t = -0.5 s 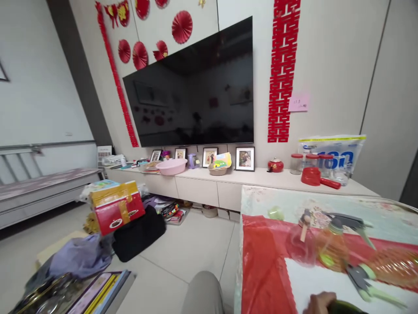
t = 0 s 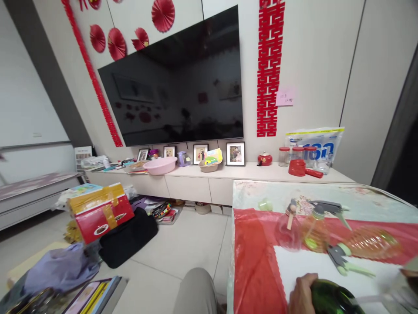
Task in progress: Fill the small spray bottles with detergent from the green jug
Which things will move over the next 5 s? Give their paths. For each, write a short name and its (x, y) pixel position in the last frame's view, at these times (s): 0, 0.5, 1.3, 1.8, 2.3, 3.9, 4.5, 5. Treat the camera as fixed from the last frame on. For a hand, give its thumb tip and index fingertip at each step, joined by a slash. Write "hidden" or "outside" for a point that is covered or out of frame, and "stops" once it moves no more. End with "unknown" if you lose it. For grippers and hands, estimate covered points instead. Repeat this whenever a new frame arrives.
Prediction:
dark green round bottle: hidden (333, 310) (333, 313) outside (330, 310) (325, 308) (326, 309) (331, 304)
black pump head: hidden (343, 280) (341, 274) (349, 277) (345, 279) (333, 282) (334, 282) (331, 275)

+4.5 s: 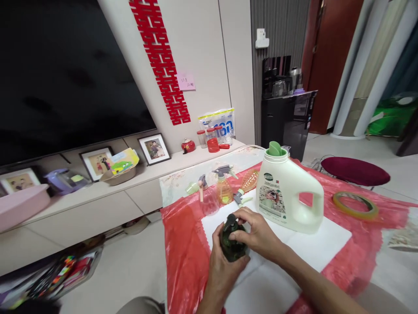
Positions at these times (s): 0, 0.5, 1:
dark green round bottle: (233, 242) (232, 238) (239, 235)
black pump head: (231, 222) (229, 220) (238, 205)
right hand: (230, 236)/(230, 224) (233, 245)/(227, 225) (238, 243)/(232, 219)

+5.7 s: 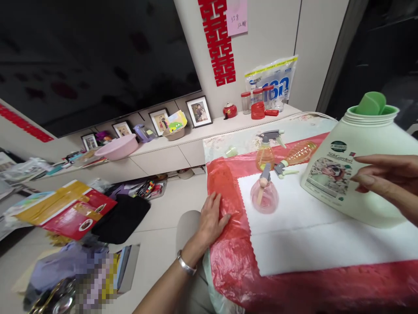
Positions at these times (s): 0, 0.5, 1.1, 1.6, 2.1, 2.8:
left hand: (232, 212)/(227, 195) (220, 249)/(216, 236) (224, 257)/(218, 231) (214, 262)/(217, 236) (241, 237)/(246, 221) (216, 230)/(208, 207)

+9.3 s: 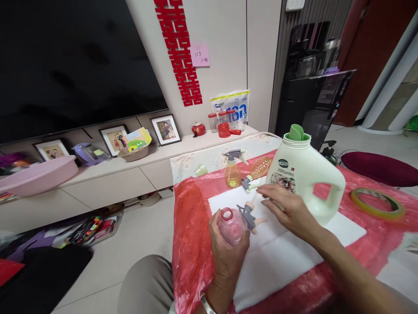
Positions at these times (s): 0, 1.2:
right hand: (268, 200)/(258, 193) (316, 190)/(319, 187)

